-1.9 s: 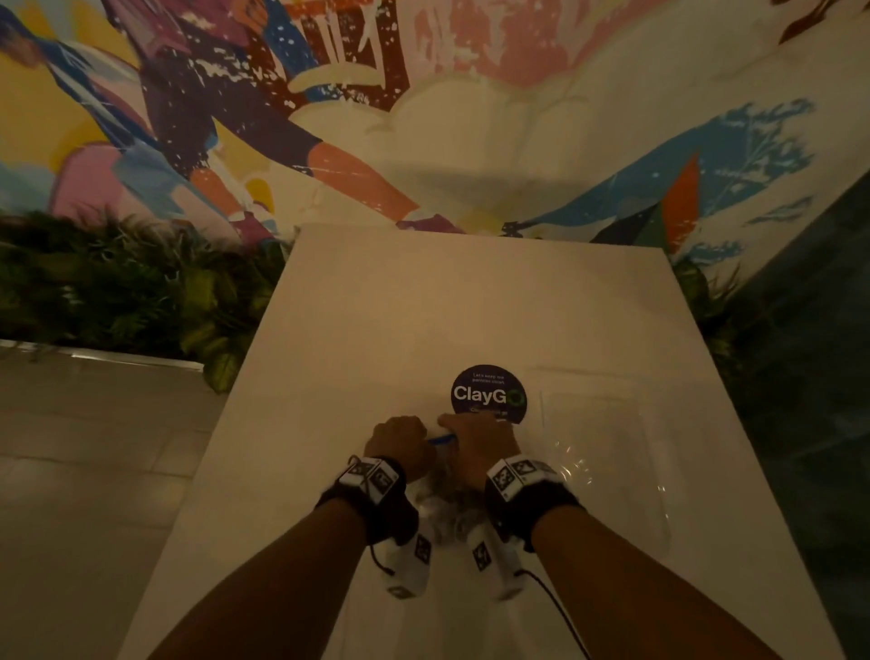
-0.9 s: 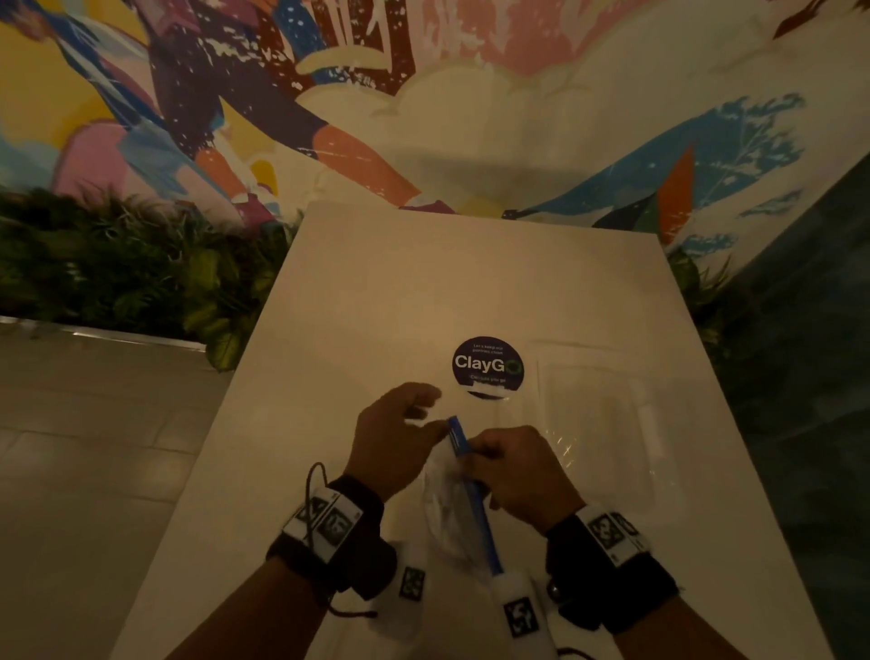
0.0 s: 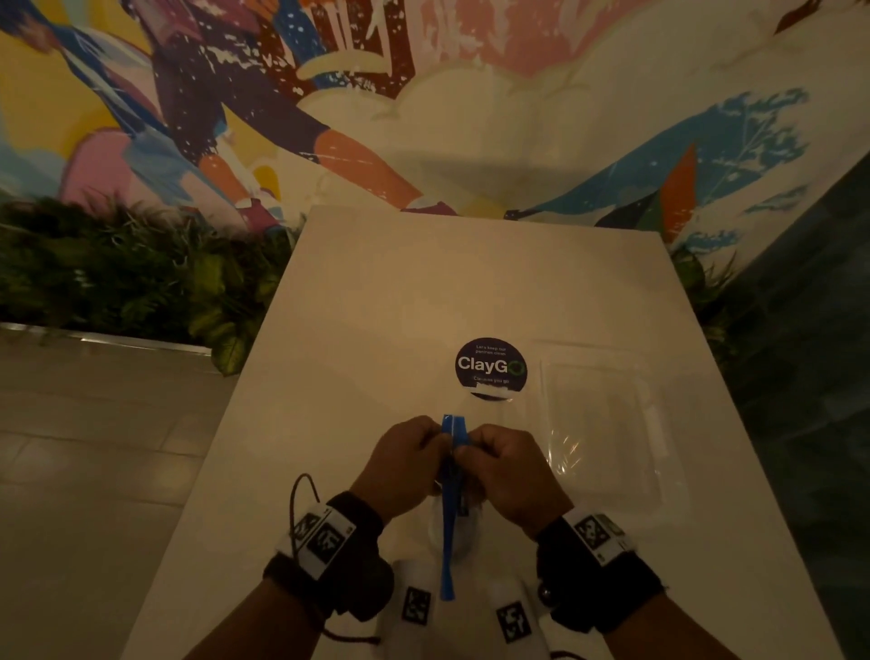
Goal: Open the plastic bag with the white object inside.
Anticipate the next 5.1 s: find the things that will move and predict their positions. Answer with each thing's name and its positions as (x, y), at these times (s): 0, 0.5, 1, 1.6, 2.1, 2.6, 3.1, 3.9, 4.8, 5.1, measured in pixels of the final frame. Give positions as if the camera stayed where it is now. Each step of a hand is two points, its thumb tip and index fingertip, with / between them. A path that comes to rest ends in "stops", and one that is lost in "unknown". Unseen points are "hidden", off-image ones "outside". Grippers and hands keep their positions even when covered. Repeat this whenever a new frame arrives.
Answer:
clear zip bag with blue seal: (453, 504) (455, 506) (452, 499) (453, 487) (456, 471) (447, 454) (450, 451) (444, 449) (448, 469) (447, 476)
left hand: (446, 432)/(450, 448) (462, 448)/(458, 458) (432, 447)/(436, 455) (445, 461)/(449, 473) (453, 478)/(450, 490) (426, 453)/(427, 465) (409, 446)/(407, 442) (402, 435)/(414, 436) (415, 434)/(428, 442) (413, 437)/(427, 447)
right hand: (456, 444)/(452, 454) (466, 446)/(457, 453) (472, 447)/(460, 451) (454, 466)/(452, 480) (469, 459)/(463, 469) (476, 463)/(470, 472) (493, 459)/(484, 453) (486, 447)/(474, 440) (471, 437)/(458, 441) (478, 438)/(460, 446)

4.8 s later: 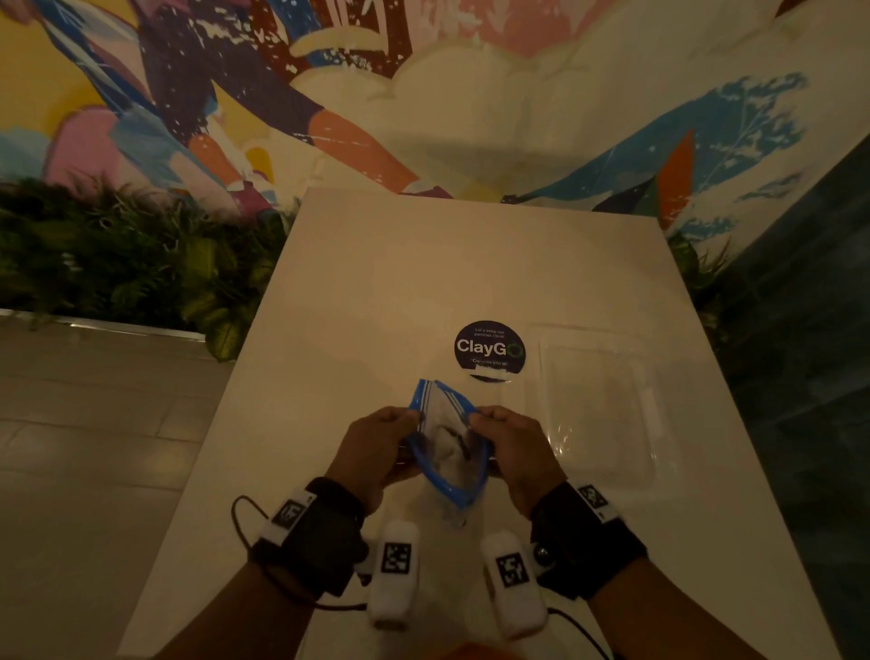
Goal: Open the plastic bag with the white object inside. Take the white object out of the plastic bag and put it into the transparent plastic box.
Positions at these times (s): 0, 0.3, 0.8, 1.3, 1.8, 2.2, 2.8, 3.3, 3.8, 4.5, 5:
left hand: (417, 412)/(430, 421) (415, 415)/(429, 425) (427, 430)/(424, 428) (418, 419)/(423, 417) (427, 445)/(415, 412) (422, 439)/(428, 437) (413, 417)/(436, 423) (408, 438)/(405, 425) (425, 437)/(422, 424) (423, 443)/(419, 425) (428, 448)/(435, 428)
right hand: (473, 415)/(459, 419) (479, 417)/(461, 425) (480, 416)/(464, 416) (469, 397)/(461, 396) (466, 438)/(485, 406) (459, 452)/(453, 448) (474, 436)/(454, 442) (474, 427)/(458, 443) (474, 430)/(469, 433) (482, 428)/(477, 413) (447, 441)/(449, 415)

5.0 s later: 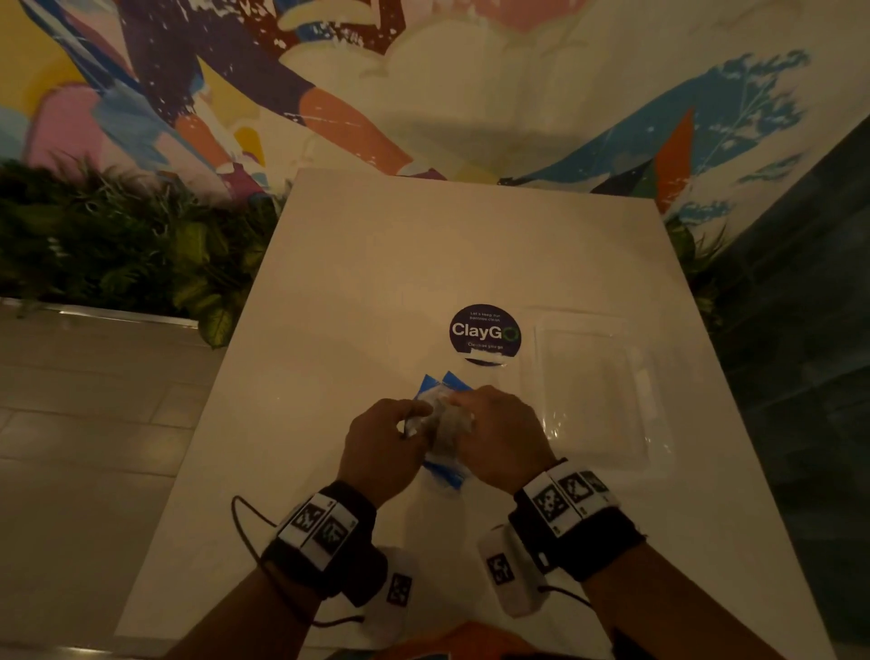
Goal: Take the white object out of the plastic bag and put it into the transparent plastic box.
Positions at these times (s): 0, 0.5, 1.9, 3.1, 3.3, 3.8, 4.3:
clear zip bag with blue seal: (443, 435) (449, 439) (442, 442) (449, 448) stops
left hand: (422, 431)/(429, 411) (425, 433)/(437, 410) (404, 399)/(412, 398) (419, 393)/(421, 399) (420, 394)/(423, 398) (432, 402)/(435, 403) (433, 405)/(441, 404)
right hand: (442, 423)/(444, 398) (452, 419)/(445, 417) (447, 427)/(437, 422) (452, 416)/(451, 414) (456, 412)/(456, 413) (438, 400)/(441, 394) (441, 404)/(442, 401)

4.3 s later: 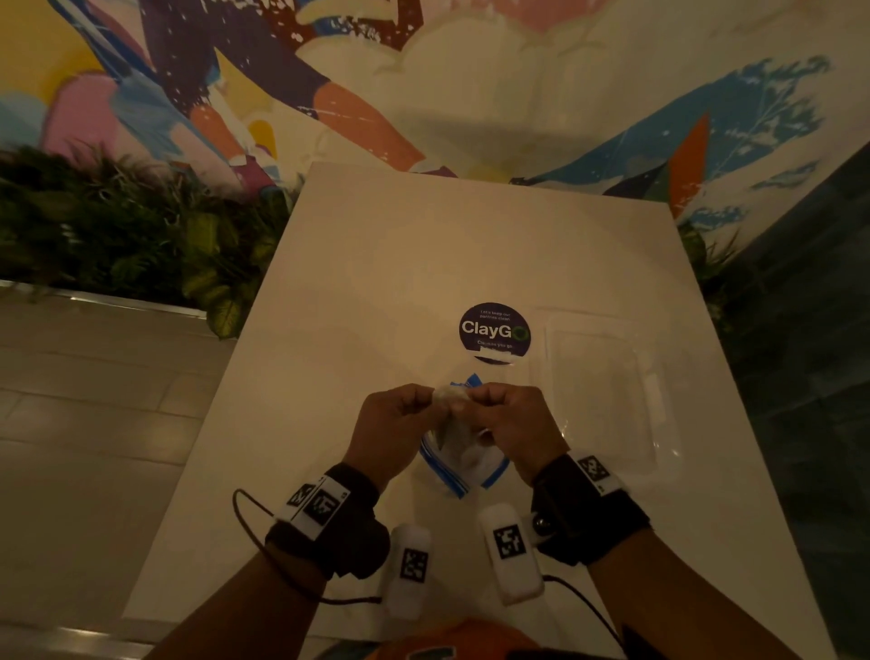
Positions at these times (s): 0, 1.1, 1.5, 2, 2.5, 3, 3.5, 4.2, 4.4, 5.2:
small white sachet: hidden (464, 430) (449, 441) (444, 418) (450, 410) (517, 378) (598, 353) (561, 345) stops
left hand: (443, 401)/(452, 400) (435, 398)/(444, 394) (428, 398)/(436, 391) (429, 402)/(437, 393) (443, 410)/(450, 399) (438, 422)/(442, 409) (436, 424)/(440, 409) (438, 426)/(446, 412) (437, 427)/(447, 411) (432, 430)/(442, 418)
right hand: (452, 400)/(453, 397) (478, 414)/(471, 406) (461, 431)/(451, 425) (450, 407)/(449, 390) (453, 400)/(451, 391) (524, 375)/(522, 365) (603, 343)/(605, 336) (565, 337)/(571, 330) (566, 339)/(568, 333) (583, 327)/(585, 324)

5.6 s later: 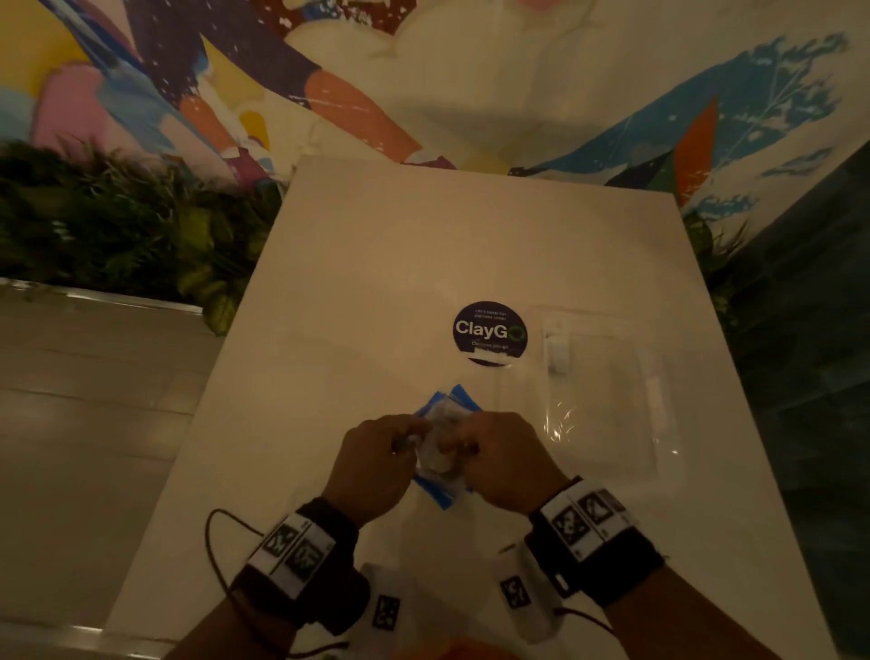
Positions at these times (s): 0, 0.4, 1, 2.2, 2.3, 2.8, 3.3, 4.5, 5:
clear zip bag with blue seal: (443, 446) (439, 452) (449, 457) (439, 458) (439, 457) (438, 460) (445, 466) (437, 458) (434, 456)
left hand: (407, 440)/(433, 426) (405, 461)/(427, 425) (430, 445)/(452, 412) (424, 411)/(428, 414) (422, 412)/(426, 414) (412, 409)/(416, 409) (422, 406)/(428, 407) (400, 412)/(401, 414) (401, 413)/(400, 419)
right hand: (448, 453)/(434, 450) (425, 466)/(419, 443) (447, 433)/(438, 418) (435, 433)/(441, 425) (436, 431)/(438, 423) (453, 441)/(450, 427) (443, 416)/(435, 393) (449, 428)/(442, 426) (450, 442)/(442, 443)

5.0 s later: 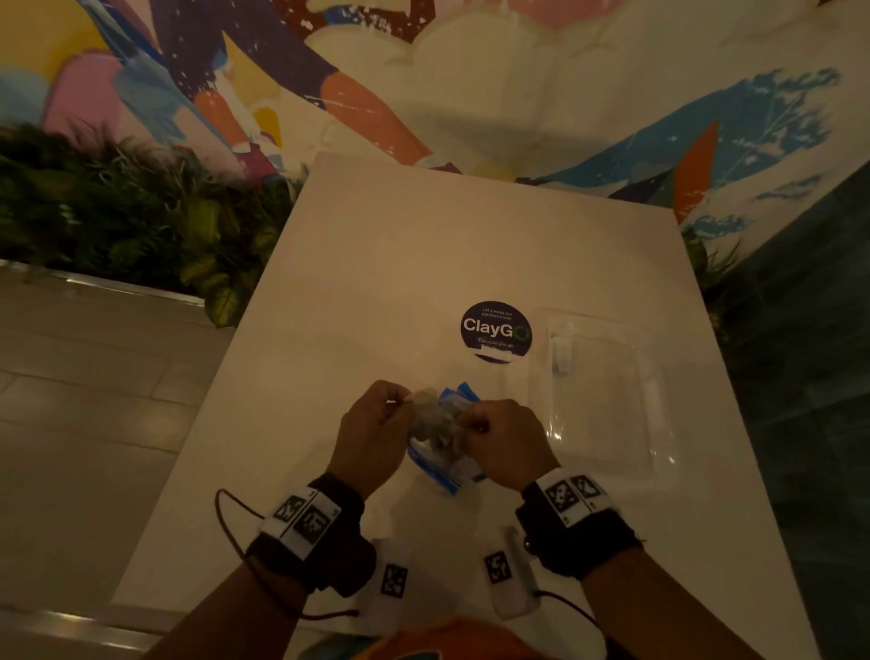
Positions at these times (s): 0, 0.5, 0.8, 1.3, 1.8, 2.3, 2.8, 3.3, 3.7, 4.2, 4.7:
clear zip bag with blue seal: (444, 441) (449, 442) (448, 443) (452, 443) (457, 444) (453, 450) (456, 454) (464, 442) stops
small white sachet: hidden (464, 431) (461, 433) (465, 430) (455, 412) (446, 406) (455, 403) (585, 389) (564, 376) (560, 384) (559, 391)
left hand: (416, 398)/(414, 404) (424, 390)/(419, 401) (417, 394)/(415, 403) (421, 389)/(425, 396) (430, 378)/(432, 379) (437, 385)/(439, 384) (442, 398)/(444, 387) (432, 434)/(439, 423) stops
right hand: (460, 429)/(451, 430) (482, 426)/(453, 415) (473, 424)/(455, 417) (463, 418)/(465, 410) (470, 413)/(469, 407) (449, 388)/(449, 382) (465, 390)/(464, 384) (588, 381)/(594, 376) (565, 365)/(571, 362) (567, 371)/(569, 376) (569, 373)/(575, 374)

